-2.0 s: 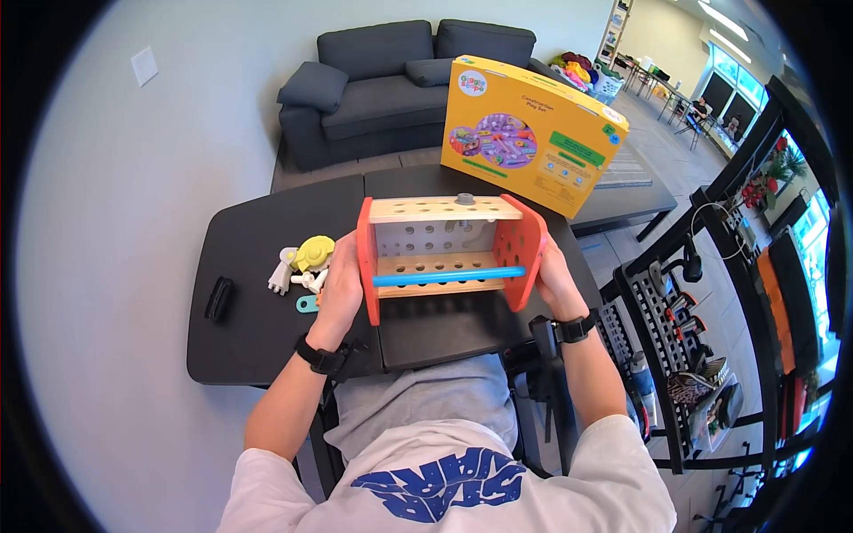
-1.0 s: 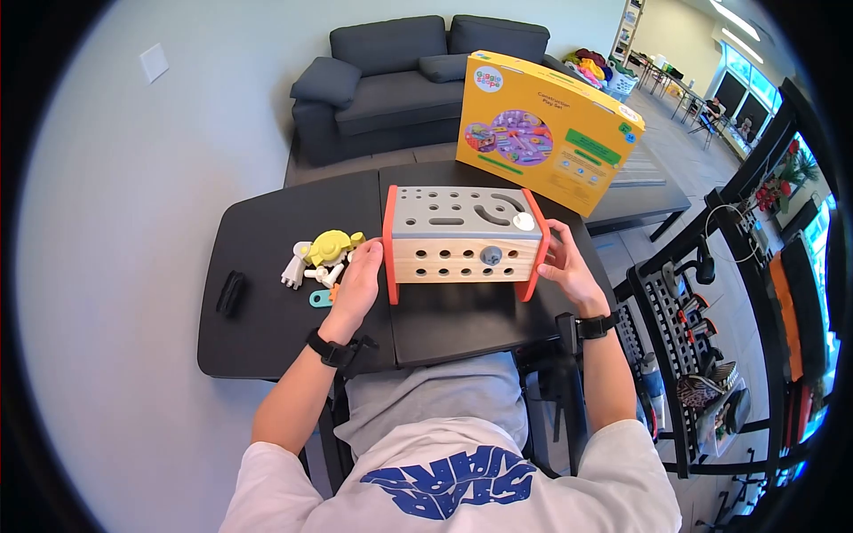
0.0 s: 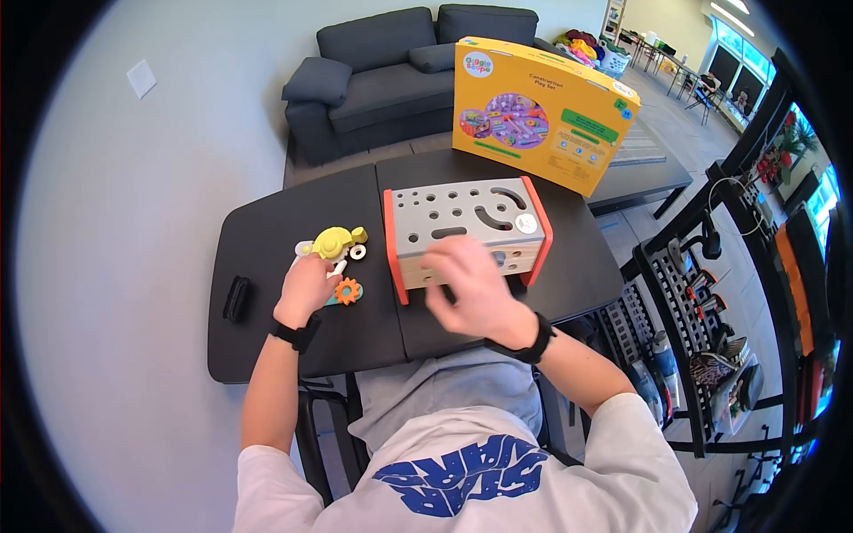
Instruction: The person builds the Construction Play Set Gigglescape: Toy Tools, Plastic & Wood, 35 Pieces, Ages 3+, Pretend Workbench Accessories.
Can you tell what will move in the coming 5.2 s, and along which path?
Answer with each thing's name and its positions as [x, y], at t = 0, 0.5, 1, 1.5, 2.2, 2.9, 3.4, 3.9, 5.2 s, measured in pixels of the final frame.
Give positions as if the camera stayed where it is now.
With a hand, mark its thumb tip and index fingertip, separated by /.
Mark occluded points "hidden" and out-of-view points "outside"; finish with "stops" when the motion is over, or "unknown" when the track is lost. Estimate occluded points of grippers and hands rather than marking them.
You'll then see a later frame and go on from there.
orange toy gear: [348, 290] [348, 290] [344, 295] [341, 296] [388, 297] [456, 286] [465, 275] [442, 269] [449, 278]
white toy bolt: [337, 269] [337, 269] [344, 269] [328, 296] [389, 291] [454, 278] [452, 279] [449, 279] [454, 288]
yellow toy circular saw: [331, 244] [331, 244] [331, 244] [331, 244] [331, 244] [331, 244] [331, 244] [331, 244] [332, 197]
left hand: [338, 275]/[331, 268] [335, 275]/[327, 272] [340, 274]/[333, 267] [327, 300]/[326, 284] [396, 305]/[385, 289] [460, 294]/[452, 253] [464, 279]/[467, 230] [400, 242]/[393, 225] [315, 212]/[309, 182]
right hand: [434, 279]/[426, 258] [351, 326]/[360, 290] [345, 306]/[358, 287] [343, 310]/[354, 285] [397, 312]/[402, 279] [462, 293]/[463, 272] [474, 285]/[465, 264] [458, 255]/[465, 233] [454, 280]/[465, 243]

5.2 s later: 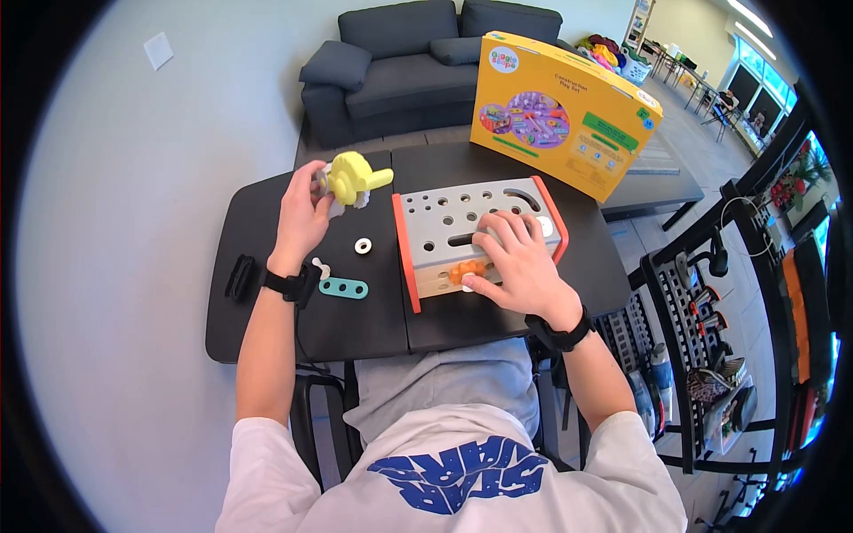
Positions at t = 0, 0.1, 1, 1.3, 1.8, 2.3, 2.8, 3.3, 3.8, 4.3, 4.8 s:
orange toy gear: [467, 272] [466, 271] [467, 271] [467, 271] [473, 268] [485, 263] [485, 263] [484, 263] [485, 263] [483, 265] [476, 238]
white toy bolt: [469, 282] [469, 282] [468, 282] [468, 283] [475, 278] [491, 273] [491, 272] [490, 273] [491, 273] [493, 272] [486, 238]
white toy bolt: [321, 268] [321, 268] [321, 268] [321, 268] [321, 268] [298, 269] [345, 248] [386, 232] [394, 238] [396, 232] [398, 227]
yellow toy circular saw: [349, 180] [356, 170] [429, 187] [425, 186] [441, 190] [441, 190] [441, 190] [441, 190] [441, 190] [441, 190] [415, 143]
left hand: [328, 194]/[324, 163] [339, 185]/[334, 153] [404, 185]/[407, 152] [404, 187]/[405, 158] [339, 243]/[336, 221] [294, 268]/[291, 261] [343, 246]/[346, 239] [397, 229]/[400, 219] [397, 240]/[393, 208] [408, 250]/[387, 181] [383, 263]/[372, 214]
right hand: [466, 275]/[481, 237] [467, 274]/[481, 237] [467, 272]/[482, 237] [467, 274]/[481, 236] [475, 268]/[487, 234] [490, 257]/[498, 230] [490, 255]/[498, 229] [490, 257]/[497, 229] [490, 257]/[496, 228] [505, 266]/[473, 234] [513, 247]/[460, 207]

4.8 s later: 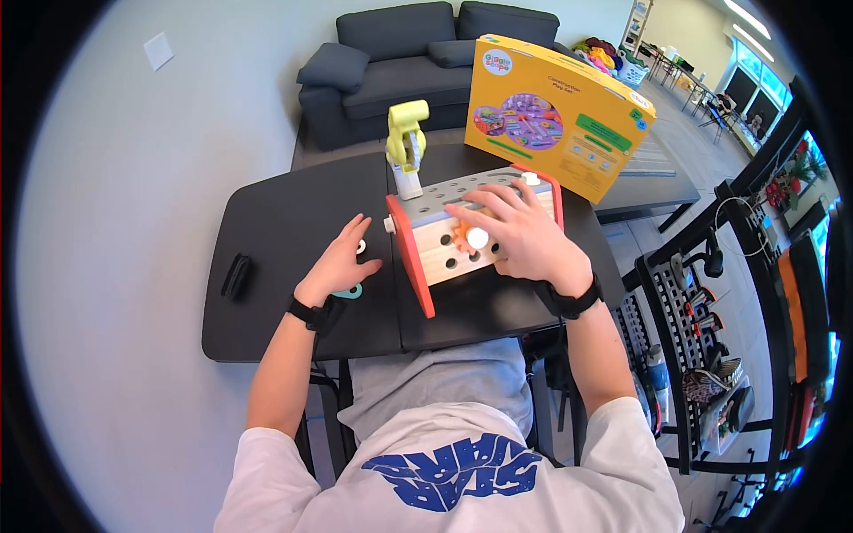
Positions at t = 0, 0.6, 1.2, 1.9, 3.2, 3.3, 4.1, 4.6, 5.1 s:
orange toy gear: [468, 237] [443, 202] [438, 207] hidden [440, 205] stops
white toy bolt: [477, 237] [443, 193] [438, 198] hidden [439, 196] stops
white toy bolt: [389, 225] [384, 236] [392, 253] stops
yellow toy circular saw: [405, 144] [387, 149] [394, 169] stops
white toy nut: [360, 247] [361, 247] [369, 234] [386, 208] [438, 257] [433, 257] [417, 252] stops
left hand: [377, 262]/[366, 214] [366, 263]/[364, 237] [361, 250]/[360, 248] [390, 219]/[386, 209] [377, 242]/[376, 238] [379, 247]/[378, 241] [387, 247]/[388, 257] stops
right hand: [504, 246]/[451, 207] [486, 231]/[426, 181] [479, 237]/[428, 192] [395, 208]/[387, 193] [445, 259]/[440, 247] [439, 255]/[434, 245] [421, 250]/[419, 243] [415, 256]/[407, 243] [419, 252]/[412, 244]

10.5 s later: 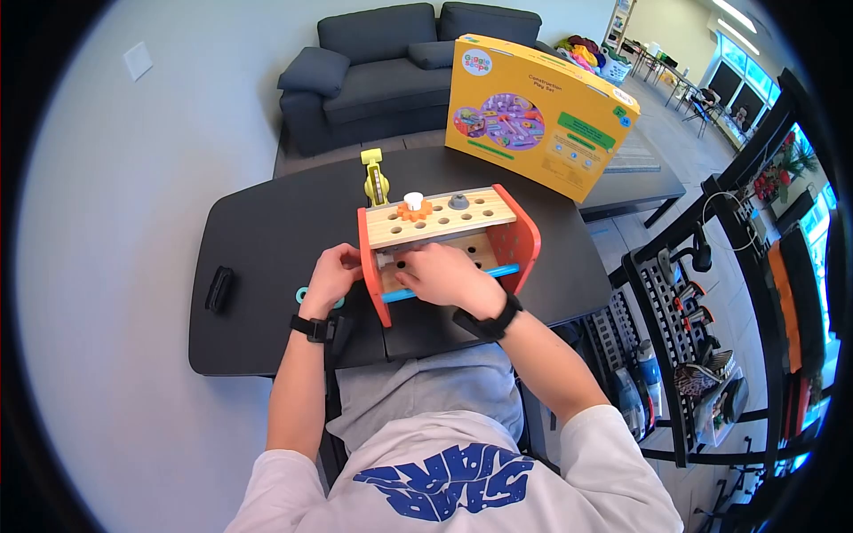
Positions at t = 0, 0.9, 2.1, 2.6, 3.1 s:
wooden toy workbench with red ends: [446, 247] [439, 244] [430, 231] stops
orange toy gear: [414, 209] [409, 208] [408, 263] [412, 260] [417, 258]
white toy bolt: [413, 200] [407, 198] [408, 273] [413, 269] [418, 267]
white toy bolt: [382, 260] [377, 256] hidden hidden [348, 211]
teal three-hole strip: [315, 297] [315, 297] [315, 297] [322, 299] [299, 248]
left hand: [366, 261]/[365, 255] [356, 213]/[370, 228] [348, 280]/[350, 248] [308, 308]/[318, 284] [308, 257]/[315, 228]
right hand: [403, 273]/[406, 264] [516, 195]/[492, 203] [490, 273]/[497, 188] [492, 268]/[498, 185] [492, 261]/[496, 181]

